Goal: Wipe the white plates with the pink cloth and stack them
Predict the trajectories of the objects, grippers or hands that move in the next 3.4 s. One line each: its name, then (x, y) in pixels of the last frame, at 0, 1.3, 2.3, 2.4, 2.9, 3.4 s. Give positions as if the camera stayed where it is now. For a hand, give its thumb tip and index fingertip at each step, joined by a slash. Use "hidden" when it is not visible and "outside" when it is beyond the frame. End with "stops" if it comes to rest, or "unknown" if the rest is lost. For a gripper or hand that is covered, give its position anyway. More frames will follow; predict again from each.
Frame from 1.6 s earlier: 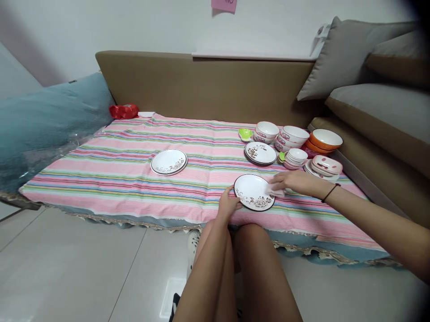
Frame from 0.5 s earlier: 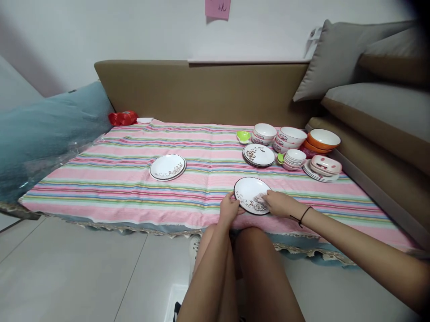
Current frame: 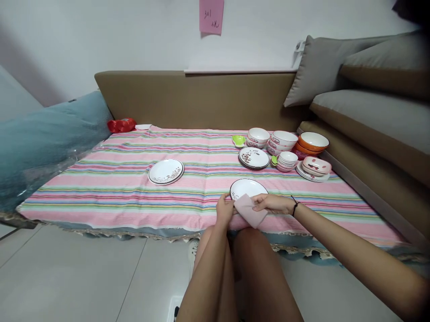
pink cloth: (249, 210) (243, 194) (252, 195) (249, 186) (243, 185) (250, 187)
right hand: (252, 212)/(246, 214) (246, 198)/(240, 188) (248, 202)/(242, 192) (244, 193)/(243, 183) (237, 193)/(237, 183) (248, 196)/(246, 186)

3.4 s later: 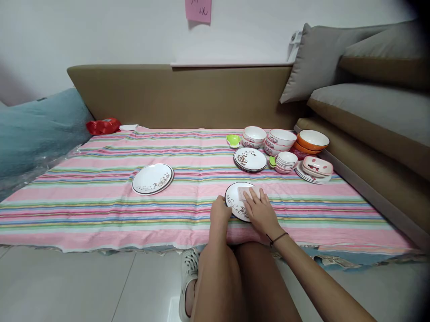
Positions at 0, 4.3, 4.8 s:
pink cloth: (247, 194) hidden (247, 205)

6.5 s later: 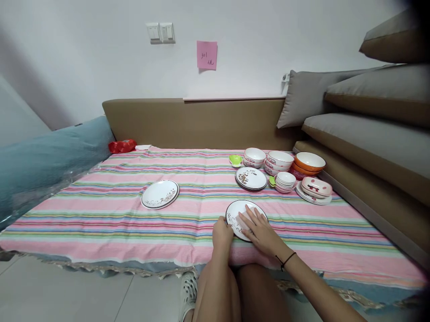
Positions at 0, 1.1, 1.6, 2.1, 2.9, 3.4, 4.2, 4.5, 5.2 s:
pink cloth: (248, 220) (256, 222) (256, 215) (257, 227) (250, 209) (256, 233) (249, 228) (261, 220) (231, 224)
right hand: (243, 230)/(239, 214) (252, 233)/(248, 220) (254, 224)/(250, 210) (256, 239)/(246, 226) (243, 215)/(242, 204) (258, 244)/(245, 236) (250, 239)/(238, 231) (261, 231)/(255, 217) (233, 231)/(222, 226)

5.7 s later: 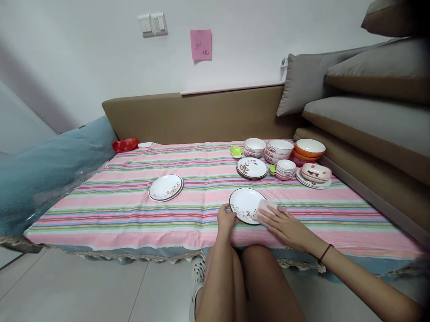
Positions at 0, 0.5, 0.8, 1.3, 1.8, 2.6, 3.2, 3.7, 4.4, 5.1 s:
white floral plate with dark rim: (249, 206) (248, 206) (249, 206) (247, 205) (249, 205) (251, 205) (254, 204) (245, 205) (238, 199) (228, 194)
pink cloth: (265, 211) (257, 205) (249, 213) (246, 195) (259, 208) (254, 217) (287, 237) (282, 209) (250, 189) (238, 158)
left hand: (238, 212)/(233, 205) (238, 214)/(233, 205) (237, 214)/(233, 205) (236, 211)/(234, 205) (237, 210)/(235, 205) (232, 210)/(231, 200) (258, 215)/(261, 209) (230, 197)/(235, 201) (227, 193)/(229, 197) (220, 198)/(214, 191)
right hand: (269, 229)/(256, 219) (258, 210)/(255, 197) (253, 222)/(243, 215) (244, 203)/(241, 193) (259, 218)/(253, 211) (260, 222)/(251, 219) (287, 236)/(282, 227) (281, 206)/(278, 201) (257, 194)/(249, 184) (242, 156)/(241, 157)

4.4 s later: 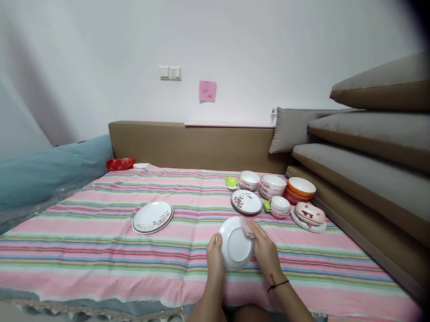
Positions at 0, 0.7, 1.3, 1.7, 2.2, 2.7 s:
white floral plate with dark rim: (235, 242) (223, 233) (226, 215) stops
pink cloth: (247, 228) (236, 193) (237, 206) (233, 207) (235, 207) (241, 218)
left hand: (222, 232)/(225, 236) (214, 235)/(209, 225) (242, 213)/(237, 201) (224, 201)/(227, 205) (222, 204)/(220, 206) (230, 206)/(230, 213)
right hand: (255, 236)/(247, 223) (241, 191)/(239, 192) (242, 200)/(239, 203) (245, 204)/(247, 203) (250, 202)/(250, 203) (256, 201)/(255, 197)

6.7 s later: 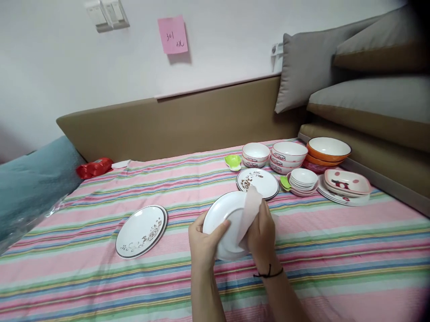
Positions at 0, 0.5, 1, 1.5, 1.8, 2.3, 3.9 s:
white floral plate with dark rim: (230, 225) (285, 312) hidden hidden hidden hidden (233, 208)
pink cloth: (250, 213) (315, 270) hidden hidden hidden outside (256, 206)
left hand: (229, 220)/(222, 211) (275, 306)/(271, 280) unknown
right hand: (258, 207)/(252, 197) (313, 227)/(314, 254) unknown

